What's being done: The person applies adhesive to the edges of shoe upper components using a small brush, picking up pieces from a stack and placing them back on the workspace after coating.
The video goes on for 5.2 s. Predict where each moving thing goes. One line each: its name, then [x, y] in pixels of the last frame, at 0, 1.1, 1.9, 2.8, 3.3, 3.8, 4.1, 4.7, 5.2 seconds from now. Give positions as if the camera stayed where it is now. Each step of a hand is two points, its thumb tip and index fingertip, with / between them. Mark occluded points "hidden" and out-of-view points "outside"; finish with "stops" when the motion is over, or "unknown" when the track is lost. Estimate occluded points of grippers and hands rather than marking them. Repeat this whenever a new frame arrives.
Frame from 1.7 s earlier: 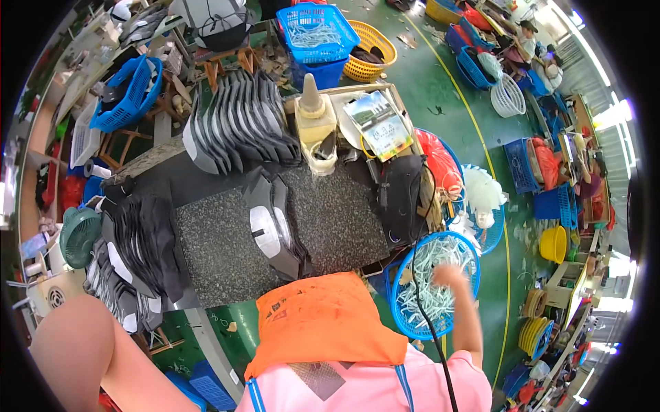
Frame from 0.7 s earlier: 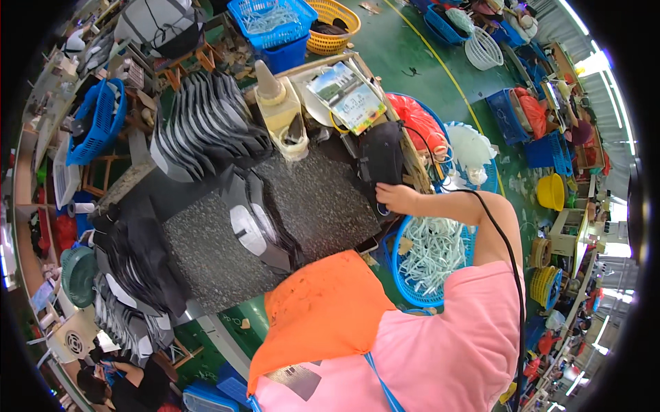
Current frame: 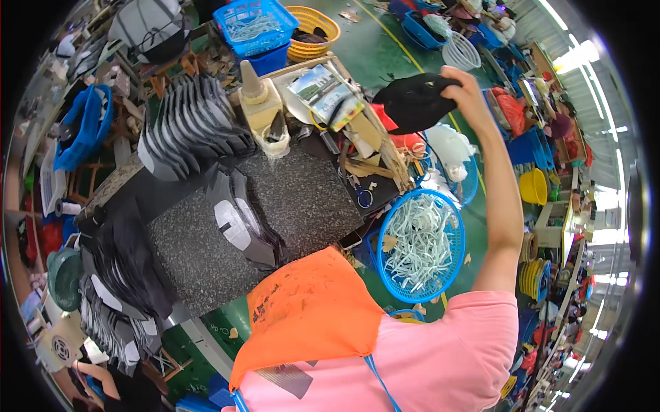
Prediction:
black waist bag: [418, 101] [365, 295] hidden hidden hidden hidden hidden hidden hidden
left hand: [265, 321]/[265, 324] [248, 339]/[249, 340] [244, 353]/[244, 352] [223, 290]/[224, 283] [278, 341]/[276, 338] [240, 352]/[240, 351] [252, 322]/[251, 318] [265, 320]/[252, 312] [267, 321]/[245, 306]
right hand: [444, 93]/[451, 90] [351, 271]/[344, 261] [314, 211]/[312, 222] [269, 321]/[268, 328] [264, 290]/[254, 295] [272, 242]/[260, 246] [250, 281]/[264, 291] [258, 296]/[276, 298] [259, 303]/[275, 302]

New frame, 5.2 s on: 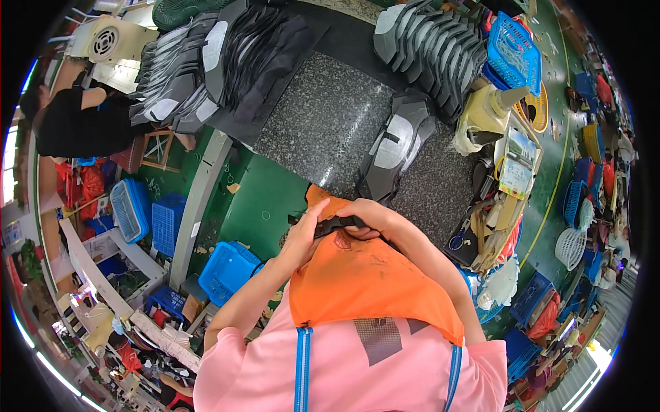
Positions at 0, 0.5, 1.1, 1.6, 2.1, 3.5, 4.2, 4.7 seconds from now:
black waist bag: hidden hidden [396, 299] [377, 304] [361, 285] hidden hidden hidden
small glue brush: [486, 136] [486, 136] [486, 136] [486, 136] [486, 136] [486, 136] [483, 149] [482, 165]
grey and white shoe upper piece: [393, 142] [393, 142] [393, 142] [393, 142] [393, 142] [393, 142] [397, 145] [407, 108]
left hand: [319, 228]/[327, 200] [308, 241]/[311, 220] [343, 226]/[355, 223] [363, 256]/[367, 252] [370, 233]/[378, 232] [319, 210]/[322, 204] [383, 166]/[371, 153] [391, 106]/[400, 106]
right hand: [340, 213]/[352, 228] [333, 226]/[332, 220] [389, 235]/[391, 239] [416, 243]/[417, 240] [361, 269]/[365, 265] [420, 266]/[422, 263] [480, 158]/[483, 145] [481, 165]/[484, 161]

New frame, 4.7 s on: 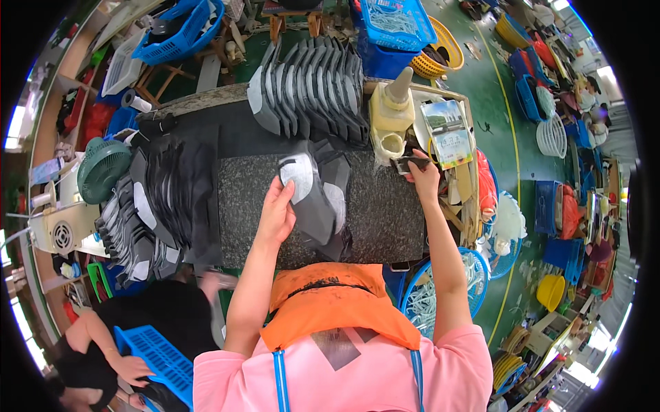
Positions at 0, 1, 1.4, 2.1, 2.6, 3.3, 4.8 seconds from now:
small glue brush: [409, 164] [356, 239] [334, 173] [382, 208] [362, 236] [398, 141] [400, 149]
grey and white shoe upper piece: [303, 185] [322, 204] [321, 207] [249, 94] stops
grey and white shoe upper piece: [334, 204] [334, 204] [334, 204] [334, 204] [328, 211] [315, 205] [330, 181]
left hand: [294, 186]/[302, 177] [317, 222]/[323, 220] [315, 224]/[324, 220] [271, 158]/[262, 150] [318, 227]/[311, 234] [297, 206]/[308, 211] [316, 196]/[324, 191]
right hand: [411, 161]/[412, 154] [360, 246]/[355, 238] [343, 181]/[344, 175] [384, 209]/[384, 200] [365, 230]/[364, 222] [395, 144]/[406, 142] [396, 158]/[401, 149]

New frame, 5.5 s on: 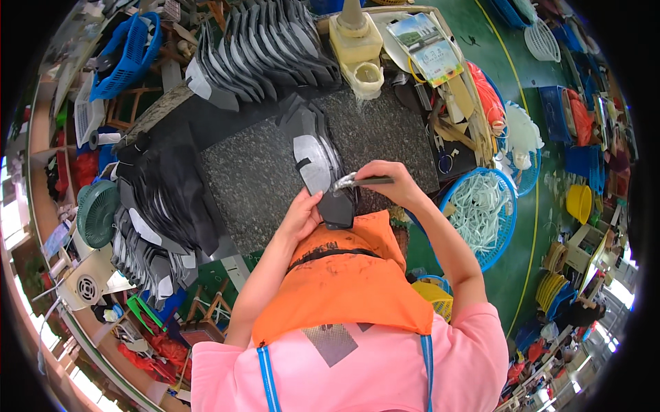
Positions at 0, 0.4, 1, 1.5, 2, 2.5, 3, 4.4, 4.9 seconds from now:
small glue brush: [361, 180] [357, 178] [335, 103] [384, 153] [333, 112] [371, 76] [322, 119] [380, 79] [350, 123]
grey and white shoe upper piece: [313, 164] [313, 164] [288, 151] [195, 87] [195, 87] [195, 87] [195, 87] hidden hidden
grey and white shoe upper piece: hidden hidden [329, 163] [329, 163] [318, 162] [305, 158] [314, 167] [182, 104] [188, 95]
left hand: [319, 189]/[324, 178] [316, 189]/[322, 178] [289, 174]/[287, 154] [216, 117]/[210, 114] [323, 180]/[312, 187] [287, 152]/[298, 148] [314, 177]/[318, 175] [182, 122]/[177, 111] [322, 181]/[315, 172]
right hand: [368, 189]/[363, 184] [361, 183]/[358, 177] [340, 104]/[342, 98] [388, 144]/[386, 139] [338, 120]/[336, 113] [375, 81]/[372, 72] [330, 129]/[325, 122] [380, 76]/[383, 73] [354, 116]/[354, 109]

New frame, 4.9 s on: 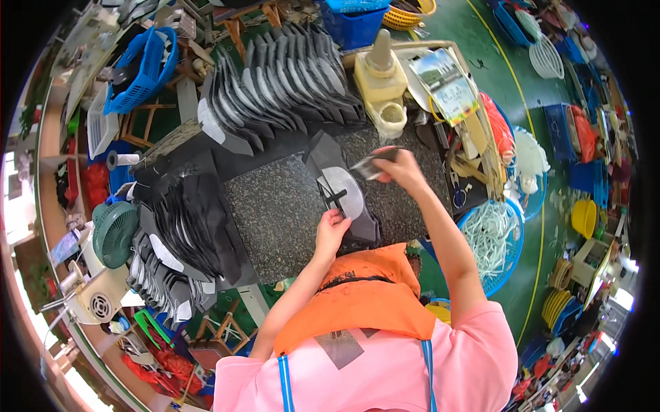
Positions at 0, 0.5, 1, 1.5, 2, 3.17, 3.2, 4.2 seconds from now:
small glue brush: [375, 162] [378, 202] [359, 197] [377, 214] [398, 117] [396, 113] [396, 113] [370, 211]
grey and white shoe upper piece: [341, 193] [330, 193] [334, 193] [318, 193] [279, 148] [214, 131] stops
grey and white shoe upper piece: hidden hidden hidden [348, 198] [348, 198] [336, 201] [333, 196] [330, 202]
left hand: [346, 217]/[339, 208] [338, 212]/[335, 219] [338, 212]/[336, 216] [308, 197]/[322, 193] [281, 172]/[265, 153] [334, 200]/[344, 203] [328, 194]/[336, 195] [328, 213]/[333, 214]
right hand: [379, 156]/[378, 148] [382, 214]/[378, 209] [361, 202]/[358, 197] [376, 208]/[360, 198] [401, 115]/[402, 107] [372, 185]/[373, 185] [380, 165]/[387, 160] [373, 216]/[366, 210]

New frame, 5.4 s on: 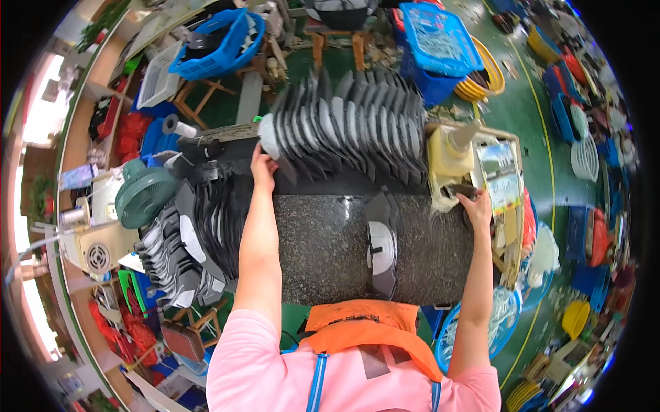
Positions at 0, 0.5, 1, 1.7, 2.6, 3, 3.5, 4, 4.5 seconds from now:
small glue brush: [460, 191] [454, 182] [455, 182] [396, 244] [406, 198] [458, 189] stops
grey and white shoe upper piece: [381, 247] [376, 239] [378, 206] [368, 241] [367, 240] [266, 168] [272, 120] [272, 130] [272, 130]
grey and white shoe upper piece: hidden hidden [384, 245] [384, 245] [384, 245] [384, 245] [384, 245] [379, 243] [364, 235]
left hand: [267, 154]/[261, 140] [369, 254]/[361, 257] [364, 216]/[366, 201] [359, 250]/[361, 251] [355, 248]/[359, 240] [264, 189]/[261, 170] [266, 125]/[270, 120] [368, 254]/[364, 247] [356, 221]/[368, 228]
right hand: [459, 196]/[473, 194] [394, 263]/[388, 262] [459, 179]/[473, 174] [396, 247]/[395, 239] [411, 204]/[410, 196] [461, 187]/[474, 187] [417, 271]/[421, 273] [387, 269]/[390, 264] [379, 273]/[383, 267]

